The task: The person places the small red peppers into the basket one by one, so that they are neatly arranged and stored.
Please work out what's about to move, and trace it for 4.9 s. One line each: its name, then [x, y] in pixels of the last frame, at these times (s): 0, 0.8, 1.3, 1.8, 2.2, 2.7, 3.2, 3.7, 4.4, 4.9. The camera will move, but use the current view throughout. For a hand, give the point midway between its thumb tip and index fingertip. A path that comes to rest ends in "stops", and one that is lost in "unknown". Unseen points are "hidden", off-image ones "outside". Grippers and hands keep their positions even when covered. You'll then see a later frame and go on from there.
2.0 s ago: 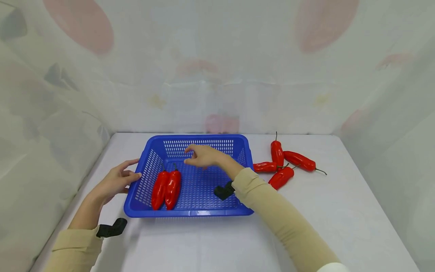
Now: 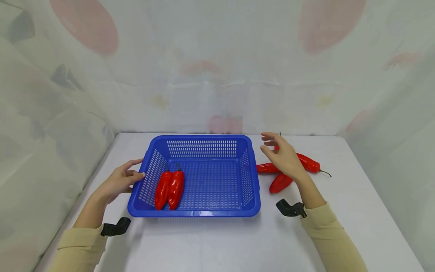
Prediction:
red pepper: [280, 183] [280, 183] [280, 183] [280, 183] [283, 181] [285, 181] [290, 183] stops

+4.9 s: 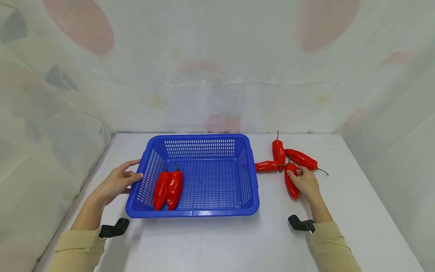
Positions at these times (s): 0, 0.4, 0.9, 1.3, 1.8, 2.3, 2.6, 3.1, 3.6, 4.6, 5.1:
red pepper: [292, 181] [292, 181] [293, 179] [296, 174] [292, 168] [277, 157] [268, 154] [254, 151] [240, 152] [222, 156] [212, 161]
right hand: [290, 171] [290, 170] [292, 167] [296, 162] [291, 155] [275, 144] [266, 140] [252, 137] [237, 138] [217, 141] [207, 148]

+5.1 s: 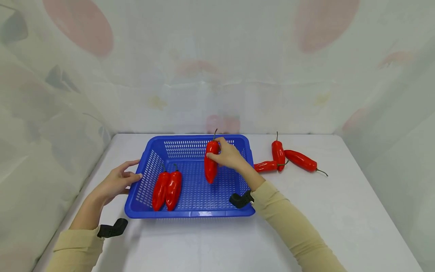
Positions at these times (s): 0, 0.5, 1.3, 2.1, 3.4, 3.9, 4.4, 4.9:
red pepper: [211, 162] [204, 168] [194, 175] [191, 182] [186, 189] stops
right hand: [207, 148] [199, 154] [189, 163] [185, 169] [181, 179] [182, 180] [186, 174] [188, 165]

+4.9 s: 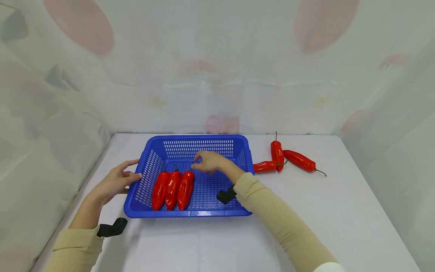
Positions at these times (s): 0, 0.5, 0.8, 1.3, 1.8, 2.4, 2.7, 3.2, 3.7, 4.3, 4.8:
right hand: [188, 165] [190, 153] [199, 146] [222, 134] [243, 135] [262, 150] [267, 157] [271, 164] [269, 164] [264, 162] [262, 163]

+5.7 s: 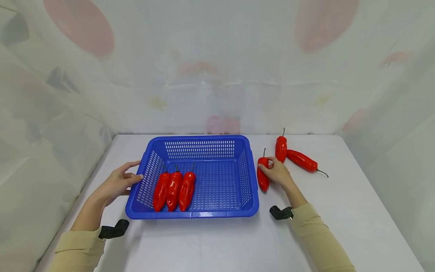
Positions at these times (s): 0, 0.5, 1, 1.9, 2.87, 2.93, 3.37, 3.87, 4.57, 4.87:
red pepper: [263, 175] [263, 174] [265, 171] [270, 157] [254, 147] [252, 147] [242, 147] [229, 153] [216, 161] [212, 165]
right hand: [260, 163] [260, 163] [261, 159] [265, 145] [250, 134] [248, 134] [237, 135] [224, 140] [211, 149] [206, 152]

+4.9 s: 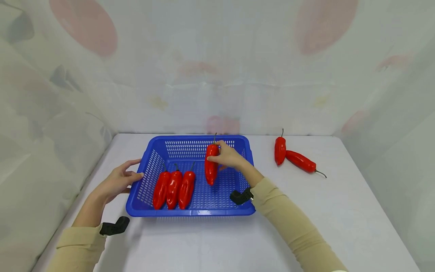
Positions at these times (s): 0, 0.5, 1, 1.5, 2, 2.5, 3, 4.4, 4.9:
red pepper: [211, 165] [206, 171] [203, 178] [200, 185] [200, 188] stops
right hand: [206, 152] [202, 159] [198, 165] [195, 173] [194, 178] [194, 176] [196, 178] [212, 139] [236, 122]

